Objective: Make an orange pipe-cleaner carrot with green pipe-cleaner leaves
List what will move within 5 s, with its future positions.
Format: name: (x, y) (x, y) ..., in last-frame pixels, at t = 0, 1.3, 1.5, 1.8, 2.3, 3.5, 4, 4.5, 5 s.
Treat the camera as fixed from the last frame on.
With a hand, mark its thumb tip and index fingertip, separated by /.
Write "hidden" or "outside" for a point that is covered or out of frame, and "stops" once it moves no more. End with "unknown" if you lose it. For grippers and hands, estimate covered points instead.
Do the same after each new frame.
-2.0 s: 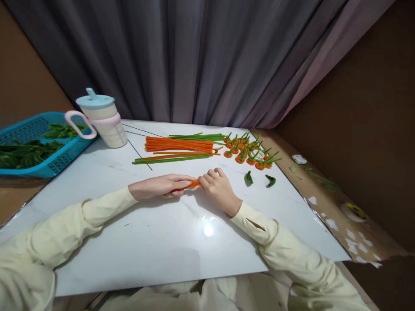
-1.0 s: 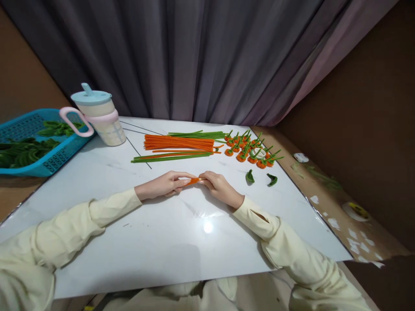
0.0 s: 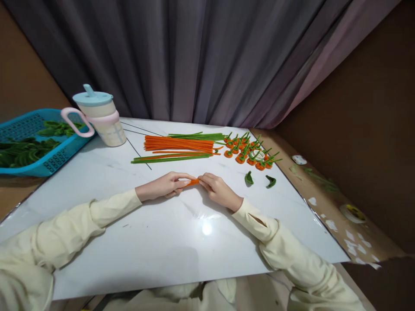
orange pipe-cleaner coil: (194, 182) (195, 184) (194, 187) (194, 189) (189, 181) (209, 169) (208, 169) (205, 96) (191, 102)
wooden stick: hidden hidden hidden hidden (172, 179) (216, 152) (204, 156) (203, 72) (192, 87)
left hand: (192, 181)/(197, 181) (194, 183)/(198, 183) (195, 185)/(199, 187) (194, 188)/(197, 189) (190, 166)/(190, 177) (220, 155)/(214, 169) (210, 158)/(212, 168) (220, 60)/(226, 86) (204, 84)/(207, 101)
right hand: (201, 181)/(195, 184) (195, 188)/(197, 188) (193, 189)/(200, 190) (193, 193)/(201, 193) (198, 185)/(202, 187) (201, 178)/(202, 176) (203, 174)/(203, 175) (206, 91)/(205, 103) (192, 85)/(195, 101)

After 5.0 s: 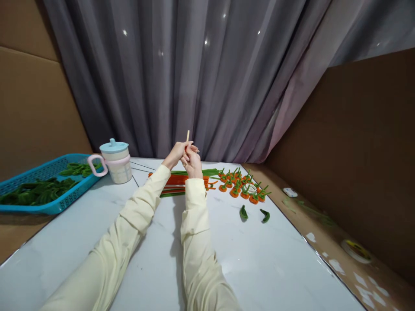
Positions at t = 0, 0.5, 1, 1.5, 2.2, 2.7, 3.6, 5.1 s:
orange pipe-cleaner coil: (187, 150) (181, 154) (176, 152) (178, 148) (190, 192) (186, 216) (185, 195) (182, 209)
wooden stick: (187, 141) (180, 141) (173, 141) (169, 142) (163, 192) (158, 221) (162, 189) (176, 211)
left hand: (196, 139)/(198, 149) (188, 141)/(192, 151) (180, 136)/(184, 147) (178, 141)/(184, 144) (185, 184)/(205, 167) (179, 208)/(206, 184) (186, 177)/(211, 185) (189, 192)/(206, 205)
right hand: (187, 140)/(189, 149) (181, 143)/(182, 155) (170, 154)/(177, 158) (179, 150)/(178, 154) (196, 191)/(199, 202) (198, 213)/(198, 228) (188, 199)/(196, 211) (186, 216)/(181, 226)

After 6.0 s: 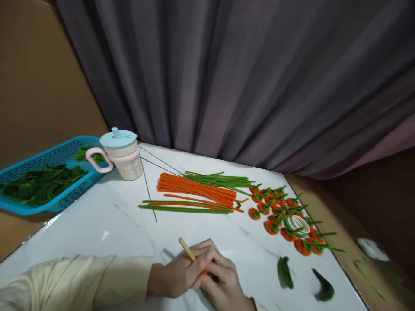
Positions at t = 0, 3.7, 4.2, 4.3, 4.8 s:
orange pipe-cleaner coil: (203, 271) hidden hidden hidden (196, 253)

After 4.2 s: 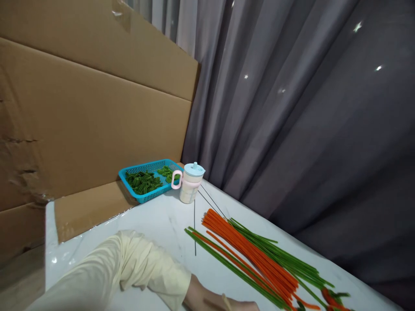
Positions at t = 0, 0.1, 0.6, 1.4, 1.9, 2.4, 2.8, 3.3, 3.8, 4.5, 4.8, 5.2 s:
orange pipe-cleaner coil: hidden hidden outside outside (260, 309) outside outside outside outside outside outside outside
wooden stick: hidden hidden (236, 310) (255, 301) hidden hidden hidden hidden hidden hidden hidden outside

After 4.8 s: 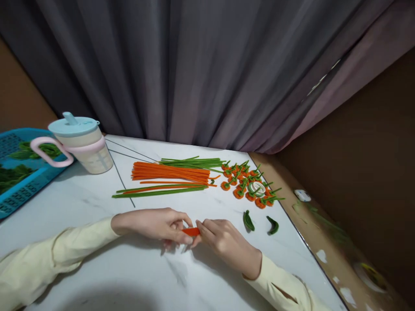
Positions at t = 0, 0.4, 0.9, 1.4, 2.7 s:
orange pipe-cleaner coil: (191, 232) (188, 242) (181, 244) (172, 245) (167, 237)
wooden stick: hidden (207, 242) (211, 270) (240, 222) (219, 216)
green pipe cleaner: (161, 193) (161, 193) (161, 193) (161, 193) (190, 147)
left hand: (196, 240)/(193, 242) (203, 241)/(194, 251) (213, 271)/(189, 273) (194, 243)/(173, 251) (186, 234)/(184, 246)
right hand: (196, 232)/(198, 232) (207, 242)/(207, 237) (212, 271)/(219, 278) (257, 234)/(263, 248) (185, 147)/(176, 150)

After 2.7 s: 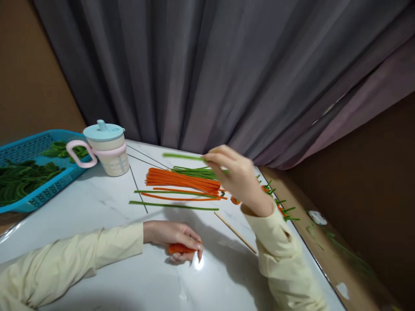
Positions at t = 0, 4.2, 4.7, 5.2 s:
orange pipe-cleaner coil: (182, 249) (195, 231) stops
green pipe cleaner: (211, 161) (248, 240) stops

